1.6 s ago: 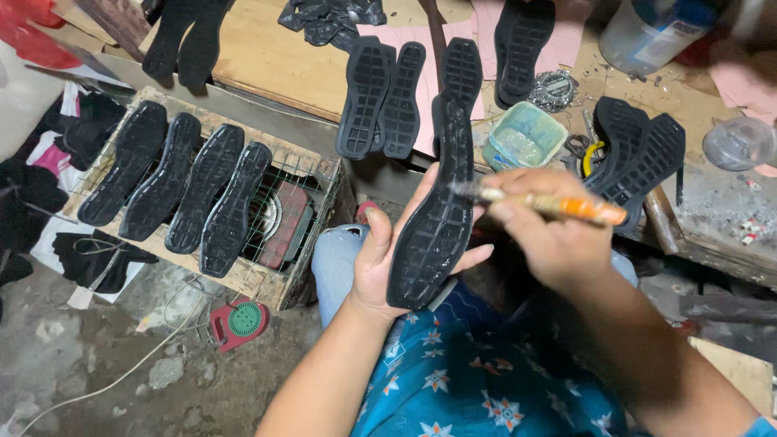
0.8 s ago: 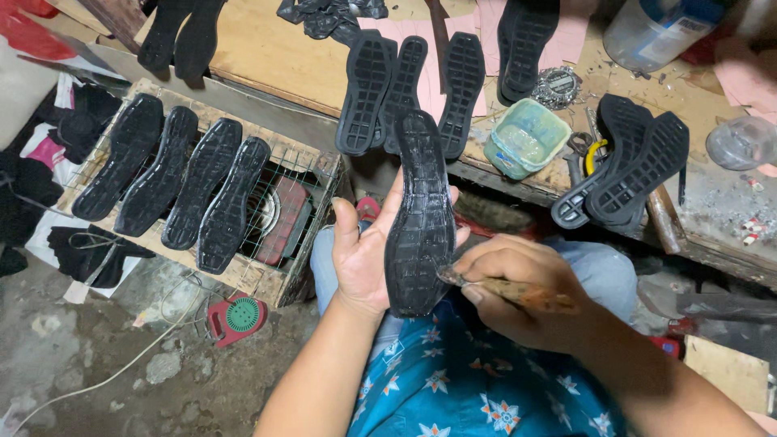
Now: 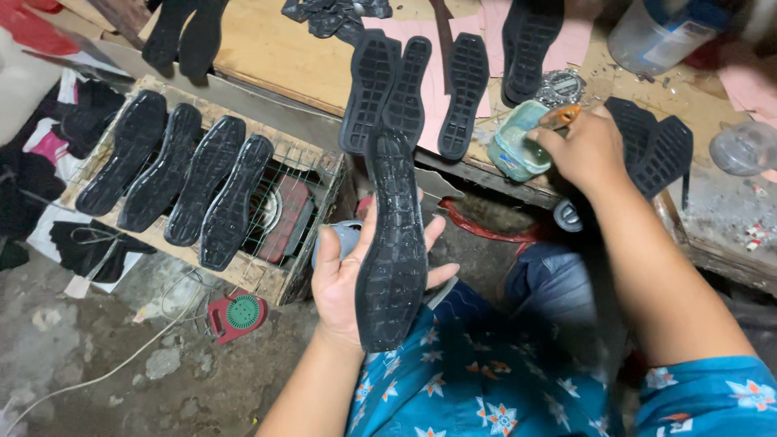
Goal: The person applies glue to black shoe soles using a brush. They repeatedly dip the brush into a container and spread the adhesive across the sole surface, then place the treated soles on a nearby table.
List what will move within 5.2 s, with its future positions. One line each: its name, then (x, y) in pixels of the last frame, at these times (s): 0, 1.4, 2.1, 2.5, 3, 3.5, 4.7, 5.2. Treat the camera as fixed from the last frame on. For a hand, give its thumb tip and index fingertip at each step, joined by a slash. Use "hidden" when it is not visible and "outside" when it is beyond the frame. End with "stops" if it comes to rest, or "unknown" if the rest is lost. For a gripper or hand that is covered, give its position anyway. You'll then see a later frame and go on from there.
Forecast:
orange-handled glue brush: (552, 123) (580, 135) (570, 221) (554, 227) (538, 278) (507, 332) (460, 353) (506, 267)
black shoe sole: (395, 240) (403, 258) (436, 253) (440, 248) (432, 222) (426, 192) (437, 190) (439, 236)
left hand: (320, 227)/(391, 186) (346, 249)/(391, 202) (393, 234)/(444, 196) (376, 228)/(449, 194) (351, 199)/(435, 160) (344, 172)/(425, 127) (362, 174)/(434, 137) (359, 215)/(450, 175)
right hand: (530, 133)/(545, 124) (577, 150)/(574, 153) (527, 227)/(530, 209) (508, 244)/(510, 227) (498, 284)/(496, 270) (466, 330)/(466, 304) (433, 342)/(420, 320) (453, 264)/(459, 241)

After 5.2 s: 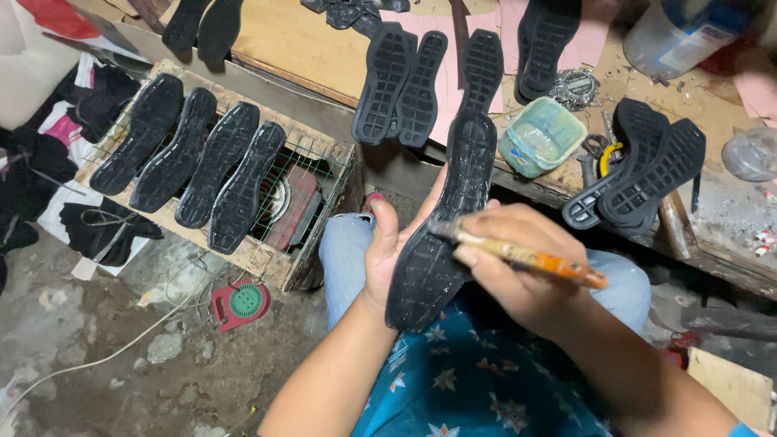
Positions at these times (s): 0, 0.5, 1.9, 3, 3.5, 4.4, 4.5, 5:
orange-handled glue brush: (516, 254) (525, 230) (544, 172) (525, 266) (548, 253) (449, 232) stops
black shoe sole: (448, 223) (434, 256) (398, 275) (398, 256) (352, 248) (354, 192) (357, 195) (375, 219)
left hand: (370, 197)/(462, 164) (369, 234)/(452, 203) (325, 255)/(421, 223) (337, 238)/(406, 204) (303, 233)/(358, 199) (336, 243)/(319, 175) (328, 224)/(322, 172) (315, 211)/(304, 186)
right hand: (462, 249)/(470, 226) (477, 246)/(478, 222) (505, 185)/(506, 166) (486, 265)/(484, 252) (511, 255)/(507, 250) (434, 266)/(427, 224) (438, 257)/(432, 219) (457, 249)/(450, 217)

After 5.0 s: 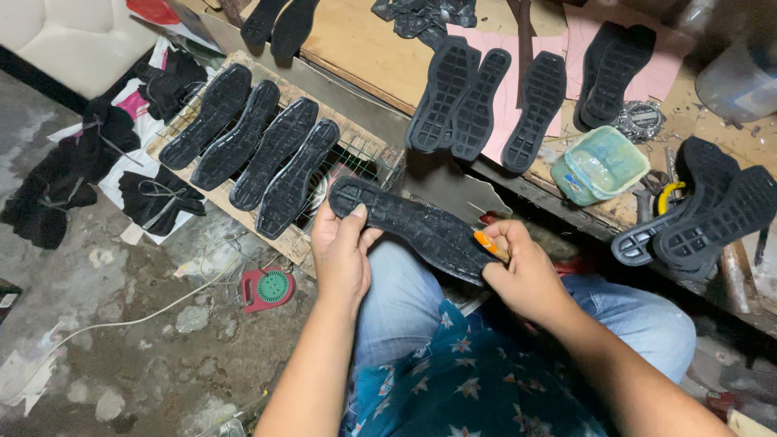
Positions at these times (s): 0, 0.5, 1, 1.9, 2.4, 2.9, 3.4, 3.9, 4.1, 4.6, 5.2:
orange-handled glue brush: (492, 246) (506, 252) (568, 266) (557, 275) (554, 274) (546, 286) (537, 298) (544, 301) (563, 297) (618, 160) (649, 146)
black shoe sole: (415, 226) (386, 217) (320, 28) (330, 9) (334, 15) stops
black shoe sole: (535, 112) (535, 112) (535, 112) (535, 112) (535, 112) (535, 112) (535, 103) (529, 73) (501, 84) (394, 279) (437, 287)
left hand: (360, 210)/(353, 185) (331, 205)/(345, 183) (275, 29)/(276, 19) (290, 31)/(295, 39) (305, 35)/(316, 39) (505, 190)/(526, 160) (504, 166)/(528, 148) (497, 104)/(489, 88) (457, 104)/(438, 86) (337, 175)/(373, 175) (464, 203)/(496, 213)
right hand: (492, 268)/(490, 234) (488, 269)/(492, 239) (542, 266)/(532, 253) (536, 272)/(530, 260) (533, 271)/(527, 259) (510, 267)/(506, 255) (513, 291)/(509, 281) (519, 292)/(517, 279) (535, 290)/(543, 267) (602, 167)/(615, 152) (634, 157)/(624, 161)

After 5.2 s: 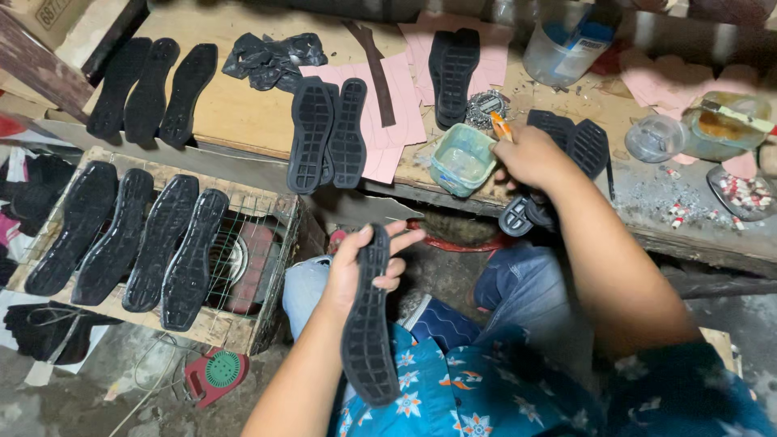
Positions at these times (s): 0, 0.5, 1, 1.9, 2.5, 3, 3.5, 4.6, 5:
orange-handled glue brush: (501, 129) (480, 192) (486, 146) (528, 149) (509, 205) (499, 234) (491, 248) (484, 223) (491, 209)
black shoe sole: (369, 316) (405, 257) (376, 310) (357, 302) (386, 302) (386, 300) (388, 303) (387, 309) (364, 298)
left hand: (366, 228)/(400, 226) (413, 172)/(432, 165) (350, 249)/(390, 245) (329, 281)/(364, 236) (363, 299)/(384, 223) (368, 311)/(382, 225) (368, 314)/(385, 225) (373, 314)/(396, 232) (335, 298)/(371, 223)
right hand: (493, 142)/(489, 146) (469, 209)/(465, 201) (483, 154)/(484, 140) (533, 145)/(527, 140) (507, 205)/(491, 201) (476, 238)/(477, 226) (473, 248)/(471, 239) (460, 226)/(468, 209) (464, 209)/(467, 195)

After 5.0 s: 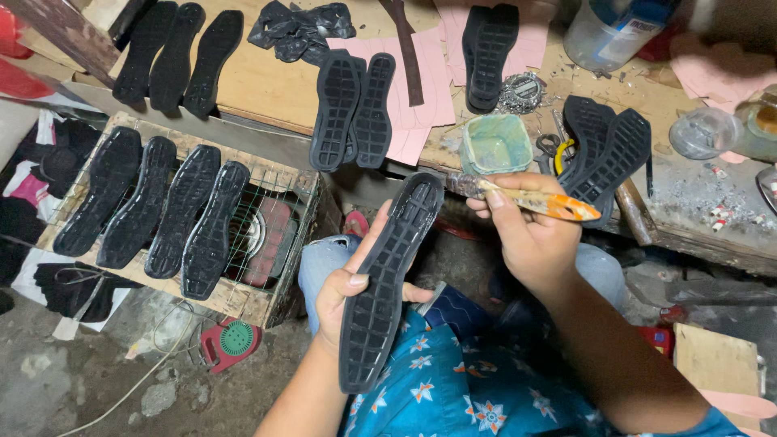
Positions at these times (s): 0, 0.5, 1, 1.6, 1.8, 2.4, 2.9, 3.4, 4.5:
orange-handled glue brush: (522, 198) (499, 216) (476, 269) (530, 117) (509, 126) (553, 135) (495, 256) (491, 250) (488, 302)
black shoe sole: (385, 282) (383, 279) (383, 271) (375, 281) (375, 285) (371, 263) (393, 256) (396, 250) (390, 219)
left hand: (355, 279)/(395, 205) (353, 277)/(389, 203) (354, 264)/(395, 195) (338, 258)/(376, 209) (338, 267)/(377, 224) (327, 267)/(387, 216) (351, 266)/(413, 209) (356, 264)/(410, 193) (347, 237)/(390, 164)
right hand: (493, 196)/(498, 182) (475, 224)/(477, 207) (449, 277)/(446, 262) (509, 129)/(520, 118) (490, 143)/(497, 130) (538, 142)/(542, 126) (474, 275)/(468, 258) (468, 263)/(466, 249) (462, 317)/(456, 297)

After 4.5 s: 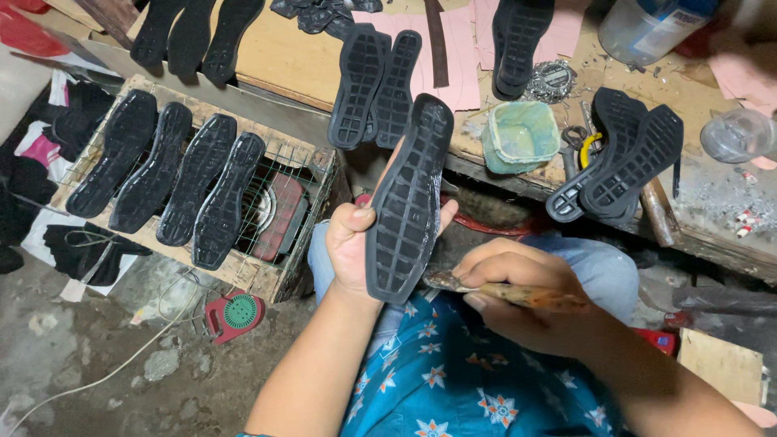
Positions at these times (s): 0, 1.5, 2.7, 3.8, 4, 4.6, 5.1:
orange-handled glue brush: (504, 291) (488, 281) (484, 282) (617, 166) (545, 110) (564, 111) (542, 178)
black shoe sole: (409, 199) (448, 201) (443, 208) (383, 196) (359, 208) (372, 219) (425, 221)
left hand: (364, 214)/(412, 143) (407, 192)/(462, 149) (393, 183)/(455, 148) (276, 202)/(374, 141) (256, 194)/(370, 145) (283, 204)/(374, 157) (351, 199)/(413, 151)
right hand: (475, 304)/(471, 283) (467, 291)/(463, 264) (463, 286)/(450, 264) (569, 163)/(578, 149) (523, 123)/(535, 109) (543, 115)/(554, 106) (518, 184)/(518, 173)

